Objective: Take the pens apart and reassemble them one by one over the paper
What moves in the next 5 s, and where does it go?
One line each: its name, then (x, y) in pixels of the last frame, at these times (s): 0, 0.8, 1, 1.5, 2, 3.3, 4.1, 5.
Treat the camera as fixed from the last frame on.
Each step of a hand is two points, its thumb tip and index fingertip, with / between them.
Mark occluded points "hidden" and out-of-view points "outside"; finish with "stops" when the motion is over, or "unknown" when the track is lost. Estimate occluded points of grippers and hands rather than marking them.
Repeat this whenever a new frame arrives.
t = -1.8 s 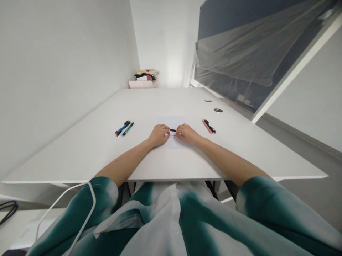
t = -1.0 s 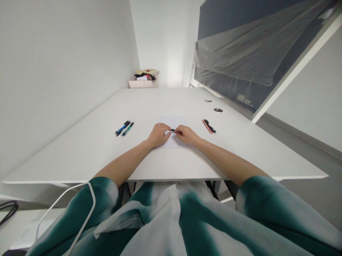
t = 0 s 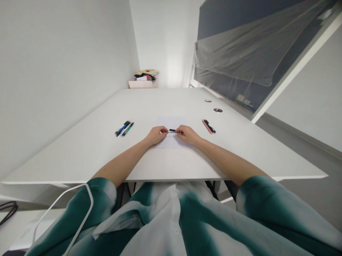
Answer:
thin pen ink refill: (172, 132) (171, 133) (172, 132) (171, 133) (170, 133) (161, 129) (164, 132) hidden
left hand: (166, 134)/(168, 133) (168, 134)/(170, 133) (168, 133)/(170, 133) (170, 135)/(172, 135) (169, 134)/(170, 135) (157, 130)/(158, 131) (163, 133)/(165, 134) (165, 132)/(165, 132)
right hand: (178, 134)/(175, 135) (178, 134)/(174, 135) (177, 134)/(174, 135) (175, 135)/(172, 136) (174, 134)/(171, 134) (184, 130)/(181, 130) (178, 133)/(175, 133) (179, 134)/(175, 133)

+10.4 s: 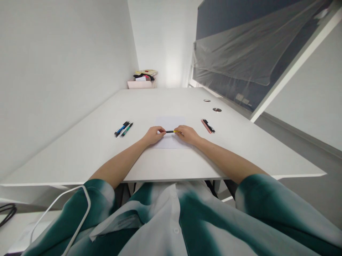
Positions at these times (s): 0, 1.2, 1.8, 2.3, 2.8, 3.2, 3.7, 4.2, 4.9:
yellow pen with black grip: (174, 132) (176, 126) (187, 123) (187, 124) (185, 121) (189, 126) stops
right hand: (176, 133)/(173, 133) (182, 122)/(181, 121) (196, 109)/(190, 121) (192, 111)/(191, 121) (189, 113)/(183, 121) (179, 125)/(181, 127) (181, 129)/(183, 131) (181, 130)/(183, 131) (174, 127)/(178, 129)

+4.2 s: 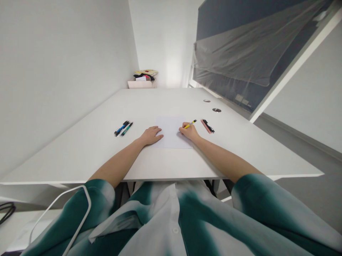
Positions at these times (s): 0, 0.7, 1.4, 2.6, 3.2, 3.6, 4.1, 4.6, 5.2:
yellow pen with black grip: (188, 126) (187, 126) (177, 126) (171, 134) (171, 138) (171, 137) (184, 128) (204, 125) (204, 126)
left hand: (162, 135)/(161, 130) (168, 133)/(168, 128) (165, 131)/(166, 131) (161, 132)/(163, 131) (163, 132)/(165, 132) (163, 131)/(166, 130) (160, 129)/(162, 121) (160, 130)/(161, 124) (160, 130)/(161, 125)
right hand: (181, 130)/(183, 131) (174, 127)/(178, 129) (186, 117)/(176, 124) (174, 137)/(169, 133) (171, 139)/(168, 137) (171, 139)/(168, 135) (184, 130)/(181, 127) (203, 126)/(203, 126) (204, 126)/(203, 125)

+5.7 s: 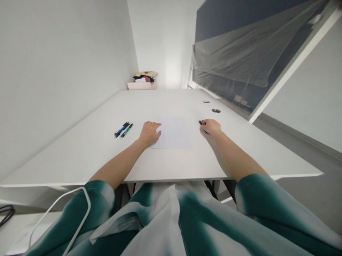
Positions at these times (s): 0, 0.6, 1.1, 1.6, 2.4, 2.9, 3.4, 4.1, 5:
right hand: (203, 127)/(202, 126) (203, 127)/(202, 126) (189, 125)/(188, 124) (180, 133)/(180, 131) stops

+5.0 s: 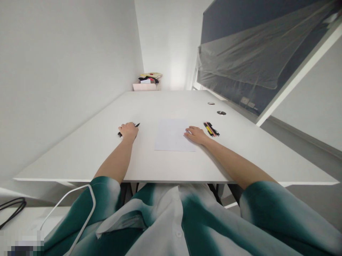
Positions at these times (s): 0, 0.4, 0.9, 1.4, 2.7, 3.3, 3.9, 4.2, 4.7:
green pen with black grip: (133, 129) (138, 126) (157, 126) (171, 128) (173, 129) stops
left hand: (136, 127)/(134, 127) (141, 124)/(141, 122) (158, 123)/(158, 123) (168, 129)/(165, 127) (163, 131)/(162, 129) stops
right hand: (185, 134)/(185, 131) (185, 133)/(185, 131) (185, 132)/(185, 128) (178, 134)/(176, 131) (183, 130)/(186, 129) stops

